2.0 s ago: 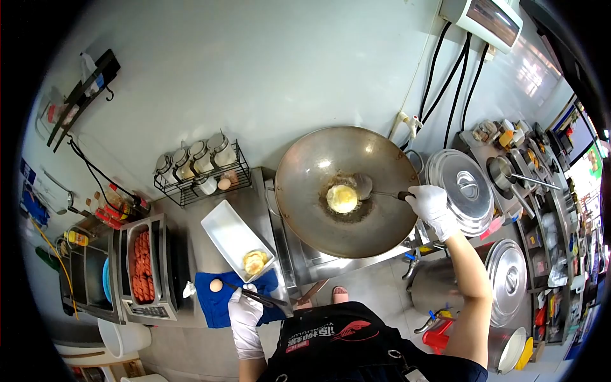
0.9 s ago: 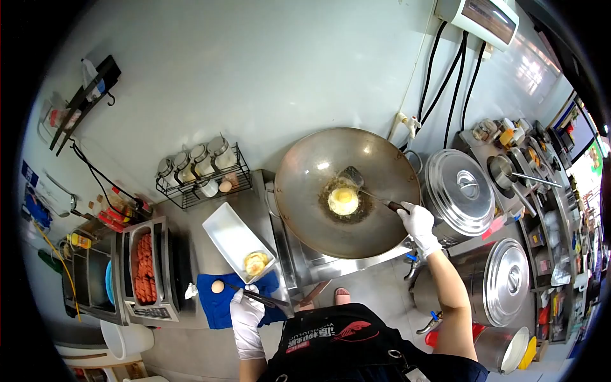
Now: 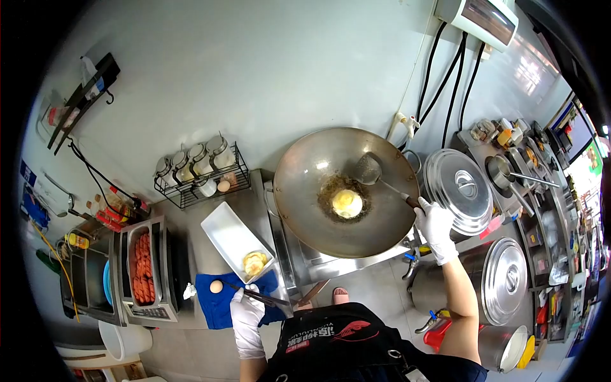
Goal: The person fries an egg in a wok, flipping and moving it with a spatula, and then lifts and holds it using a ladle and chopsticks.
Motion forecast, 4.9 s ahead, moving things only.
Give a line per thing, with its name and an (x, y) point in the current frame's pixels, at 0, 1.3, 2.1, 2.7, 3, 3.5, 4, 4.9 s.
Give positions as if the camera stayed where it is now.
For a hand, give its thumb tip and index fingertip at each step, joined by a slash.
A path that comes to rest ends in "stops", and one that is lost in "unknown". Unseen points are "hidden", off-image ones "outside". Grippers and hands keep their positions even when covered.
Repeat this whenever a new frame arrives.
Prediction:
metal spatula with dark handle: (388, 185) (376, 187) (395, 191) (370, 194) (366, 188) (392, 194) (387, 194) (360, 191)
right hand: (418, 210)/(423, 200) (412, 205)/(417, 199) (426, 202)/(433, 203) (403, 209)/(407, 201) (400, 203)/(404, 198) (436, 201)/(435, 198) (424, 200)/(427, 197) (395, 206)/(399, 200)

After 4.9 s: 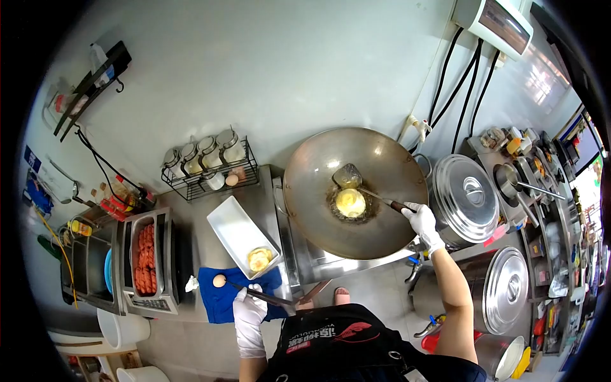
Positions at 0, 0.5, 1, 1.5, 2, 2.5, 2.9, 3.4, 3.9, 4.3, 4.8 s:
metal spatula with dark handle: (370, 193) (391, 192) (397, 190) (407, 199) (410, 206) (387, 198) (370, 187) (388, 190) (399, 191) (369, 189) (384, 187)
right hand: (404, 210)/(408, 204) (431, 205)/(433, 199) (434, 206)/(437, 202) (441, 210)/(446, 208) (446, 214)/(451, 212) (417, 213)/(422, 208) (406, 205)/(409, 202) (424, 211)/(428, 200) (429, 209)/(434, 199) (403, 205)/(407, 200) (422, 205)/(426, 196)

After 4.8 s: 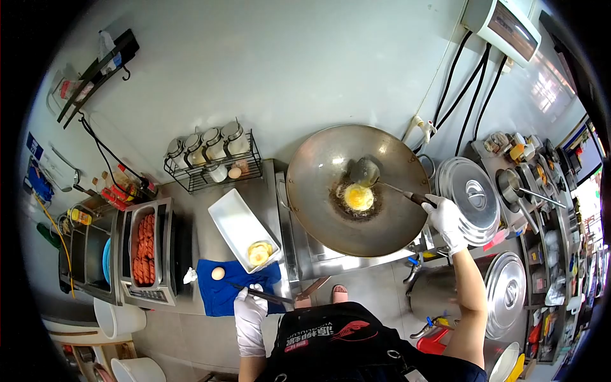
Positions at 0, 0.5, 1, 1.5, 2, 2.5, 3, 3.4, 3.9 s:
metal spatula with dark handle: (388, 185) (407, 186) (414, 198) (410, 206) (394, 201) (387, 178) (409, 195) (410, 206) (408, 207)
right hand: (425, 205)/(430, 196) (441, 212)/(445, 201) (445, 213)/(450, 206) (443, 207)/(449, 206) (426, 199)/(430, 199) (417, 191)/(425, 189) (441, 201)/(451, 201) (442, 205)/(451, 204) (442, 207)/(452, 203)

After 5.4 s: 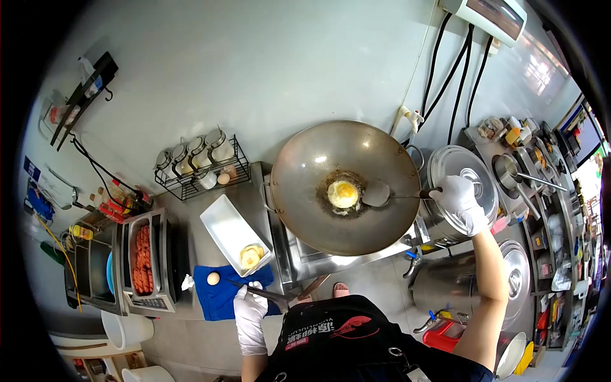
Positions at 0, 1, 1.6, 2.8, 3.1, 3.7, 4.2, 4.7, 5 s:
metal spatula with dark handle: (399, 197) (370, 187) (395, 186) (399, 200) (398, 202) (398, 204) (387, 202) (376, 199) (369, 193)
left hand: (244, 285)/(250, 283) (240, 288)/(246, 286) (242, 283)/(247, 282) (242, 284)/(249, 283) (242, 284)/(248, 284) (241, 285)/(247, 284) (238, 288)/(242, 287) (235, 293)/(240, 293) (236, 293)/(239, 292)
right hand: (433, 194)/(444, 192) (407, 202)/(413, 195) (431, 208)/(438, 198) (436, 208)/(442, 205) (436, 209)/(442, 206) (434, 205)/(441, 202) (421, 186)/(431, 181) (411, 179)/(422, 177) (402, 174)/(410, 171)

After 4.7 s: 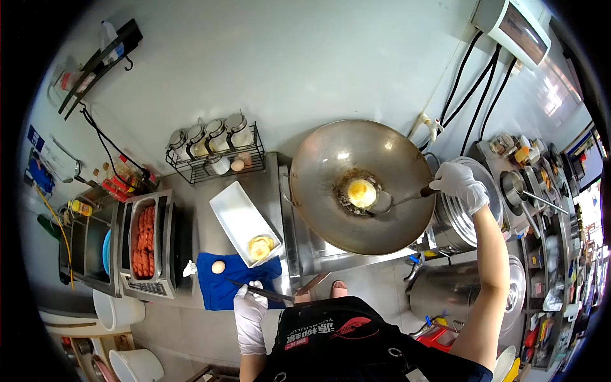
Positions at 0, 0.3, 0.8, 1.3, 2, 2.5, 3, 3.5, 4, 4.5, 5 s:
metal spatula with dark handle: (399, 202) (392, 195) (367, 178) (349, 166) (344, 164) (344, 161) (345, 162) (352, 163) (355, 160) (357, 154) (359, 149)
pair of long dark chopsticks: (262, 291) (261, 292) (254, 297) (252, 300) (251, 301) (250, 299) (256, 297) (303, 276) (348, 232) (351, 217) (348, 215)
fried egg: (362, 193) (358, 191) (340, 179) (325, 170) (323, 171) (324, 171) (325, 170) (330, 169) (332, 167) (334, 164) (333, 161)
left hand: (245, 285)/(250, 284) (245, 285)/(249, 284) (238, 291)/(242, 290) (236, 294)/(240, 293) (237, 296)/(239, 296) (237, 293)/(240, 292) (238, 282)/(244, 283) (297, 240)/(305, 245) (346, 215)/(351, 217) (348, 201)/(353, 202) (344, 199)/(349, 201)
right hand: (434, 186)/(444, 184) (426, 179)/(434, 177) (399, 157)/(408, 155) (376, 139)/(389, 137) (363, 129)/(371, 124) (361, 127)/(365, 124) (363, 126)/(365, 124) (371, 133)/(373, 131) (373, 134)/(376, 130) (374, 138)/(380, 136) (380, 144)/(387, 141)

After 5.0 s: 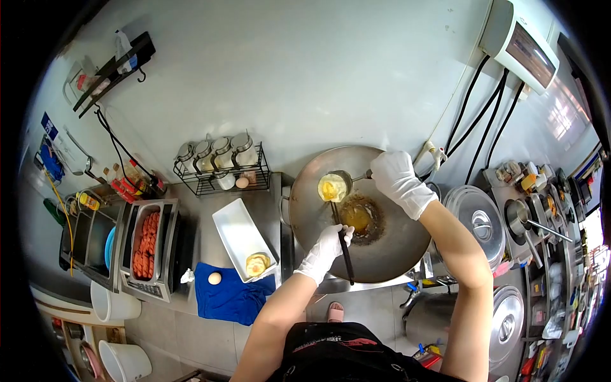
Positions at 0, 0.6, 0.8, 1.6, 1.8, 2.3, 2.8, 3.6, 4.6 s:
metal spatula with dark handle: (354, 180) (365, 183) (370, 184) (394, 183) (390, 199) (383, 206) (355, 187) (325, 177) (320, 173)
pair of long dark chopsticks: (343, 242) (344, 249) (342, 251) (315, 256) (294, 260) (266, 268) (258, 270) (262, 266) (293, 263)
fried egg: (331, 188) (344, 190) (350, 193) (353, 212) (353, 212) (347, 213) (325, 194) (319, 188) (321, 188)
left hand: (341, 225)/(345, 227) (343, 235)/(347, 238) (341, 236)/(345, 239) (317, 240)/(321, 244) (294, 245)/(299, 250) (262, 256)/(268, 260) (254, 260)/(261, 263) (259, 257)/(264, 260) (294, 251)/(300, 255)
right hand: (376, 175)/(383, 173) (392, 187)/(393, 187) (394, 188)/(396, 188) (435, 197)/(438, 187) (440, 210)/(440, 200) (426, 209)/(421, 200) (396, 184)/(394, 181) (316, 172)/(334, 165) (327, 153)/(329, 148)

